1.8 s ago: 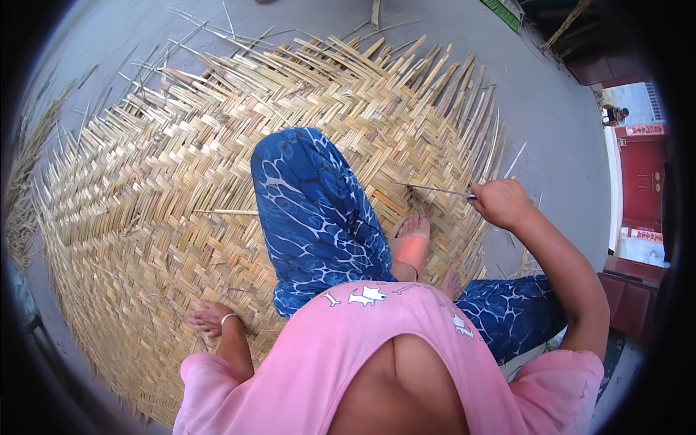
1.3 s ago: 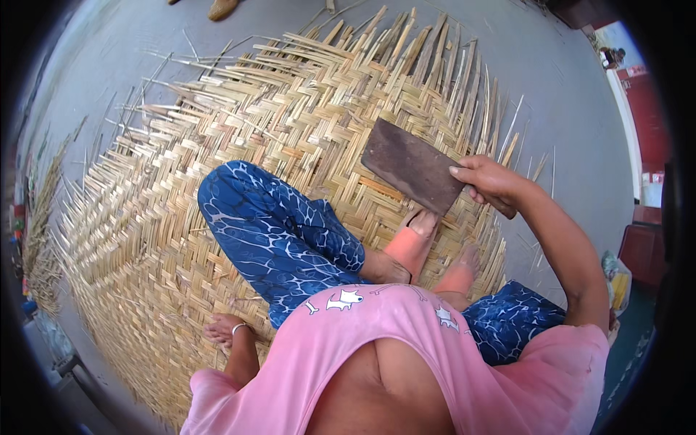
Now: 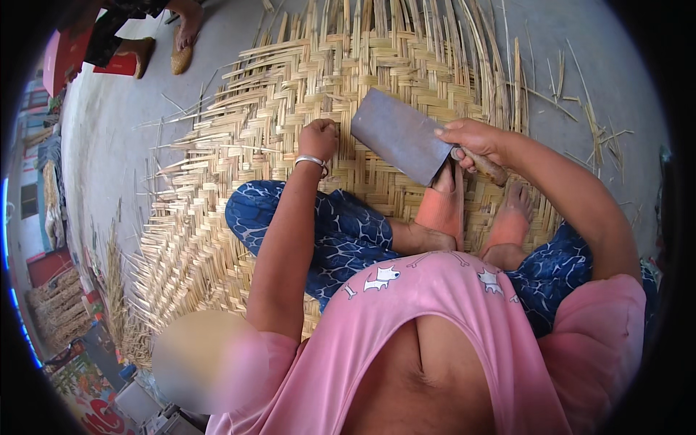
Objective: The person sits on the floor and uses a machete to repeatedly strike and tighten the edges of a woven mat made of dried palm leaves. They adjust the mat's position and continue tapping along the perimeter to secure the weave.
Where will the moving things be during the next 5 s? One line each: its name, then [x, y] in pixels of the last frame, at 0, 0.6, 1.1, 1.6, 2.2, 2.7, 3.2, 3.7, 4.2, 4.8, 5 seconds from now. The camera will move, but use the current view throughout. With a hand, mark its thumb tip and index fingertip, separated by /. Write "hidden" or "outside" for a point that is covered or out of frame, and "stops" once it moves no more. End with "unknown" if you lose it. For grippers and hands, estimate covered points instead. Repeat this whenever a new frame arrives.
cleaver with wooden handle: [411, 141] [412, 137] [409, 143] [415, 141] [392, 112] [376, 114] [354, 95] [338, 99] [341, 103] [370, 89] [369, 89]
left hand: [331, 126]/[331, 124] [330, 125]/[334, 128] [338, 128]/[335, 128] [346, 131]/[342, 135] [351, 122]/[343, 136] [348, 129]/[347, 141] [347, 121]/[351, 131] [349, 125]/[350, 131] [341, 118]/[345, 124] [348, 115]/[348, 125] [347, 118]/[344, 129]
right hand: [436, 133]/[444, 146] [441, 129]/[449, 142] [437, 129]/[442, 149] [442, 128]/[446, 147] [424, 127]/[434, 125] [414, 132]/[425, 126] [386, 110]/[398, 113] [369, 112]/[382, 113] [369, 115]/[382, 115] [395, 106]/[405, 105] [396, 106]/[406, 105]

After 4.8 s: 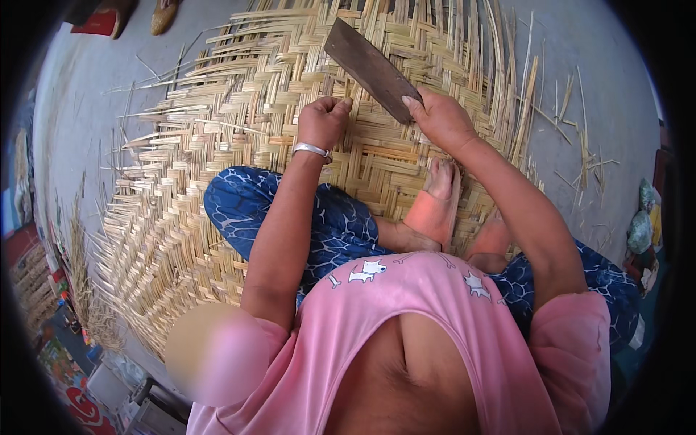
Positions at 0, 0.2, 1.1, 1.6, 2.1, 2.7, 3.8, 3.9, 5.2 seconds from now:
cleaver with wooden handle: [378, 76] [376, 76] [377, 75] [377, 76] [376, 75] [374, 75] [373, 75] [373, 76] [346, 71]
left hand: [348, 100]/[345, 111] [344, 102]/[339, 114] [343, 110]/[339, 121] [349, 111]/[337, 116] [347, 120]/[332, 120] [344, 138]/[326, 134] [349, 117]/[323, 119] [349, 116]/[323, 120] [345, 121]/[328, 122]
right hand: [404, 101]/[412, 100] [405, 100]/[412, 99] [405, 98]/[414, 98] [405, 100]/[412, 100] [402, 100]/[414, 101] [401, 100]/[410, 101] [401, 100]/[408, 102] [401, 100]/[409, 101] [384, 96]/[394, 95]

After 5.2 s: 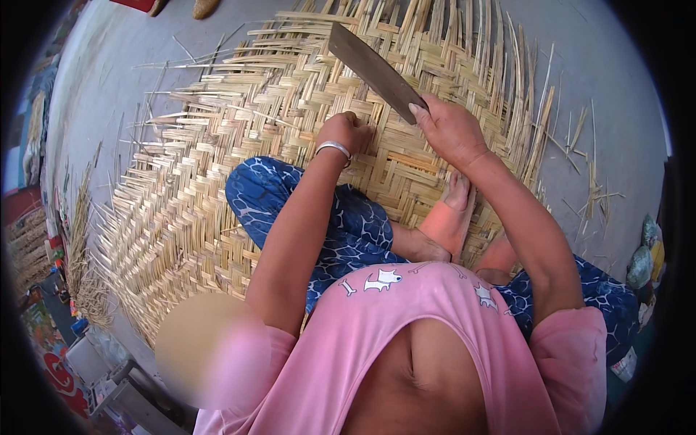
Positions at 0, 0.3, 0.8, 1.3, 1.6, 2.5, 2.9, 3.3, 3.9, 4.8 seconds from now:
cleaver with wooden handle: [383, 79] [377, 100] [372, 96] [473, 83] [542, 159] [563, 197] [549, 204] [551, 184] [596, 98] [540, 111]
left hand: [372, 129]/[356, 127] [372, 132]/[356, 131] [371, 132]/[357, 131] [371, 129]/[359, 130] [367, 125]/[351, 124] [417, 235]/[388, 215] [365, 231]/[333, 208] [287, 207]/[258, 195] [399, 195]/[386, 139] [375, 177]/[360, 160]
right hand: [416, 108]/[424, 108] [407, 124]/[416, 124] [402, 121]/[411, 119] [524, 106]/[534, 101] [574, 184]/[580, 180] [578, 205]/[577, 205] [567, 209]/[567, 209] [571, 195]/[570, 194] [623, 113]/[604, 99] [566, 137]/[557, 139]

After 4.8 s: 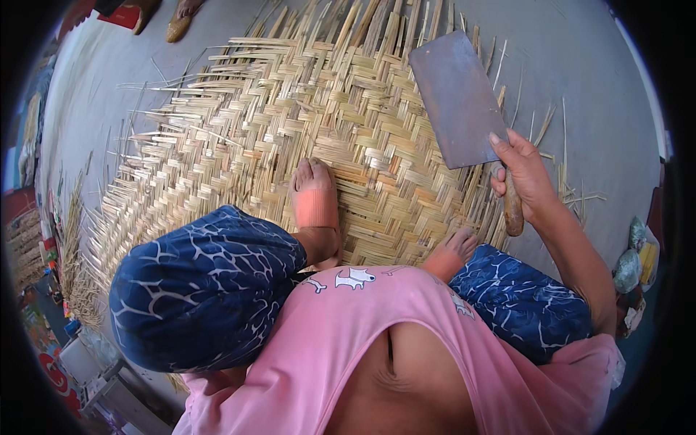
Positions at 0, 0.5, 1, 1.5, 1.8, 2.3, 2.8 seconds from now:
cleaver with wooden handle: [463, 109] [610, 107] [475, 89] [442, 126] [464, 124] [444, 116] [446, 107]
left hand: [317, 187]/[303, 172] [256, 243]/[250, 233] [258, 232]/[255, 223] [321, 151]/[328, 138] [355, 169]/[370, 147] [352, 167]/[365, 147] [352, 163]/[365, 151]
right hand: [496, 133]/[487, 136] [552, 101]/[538, 100] [415, 115]/[407, 120] [374, 113]/[372, 114] [386, 113]/[380, 112] [378, 125]/[372, 128] [377, 107]/[372, 113]

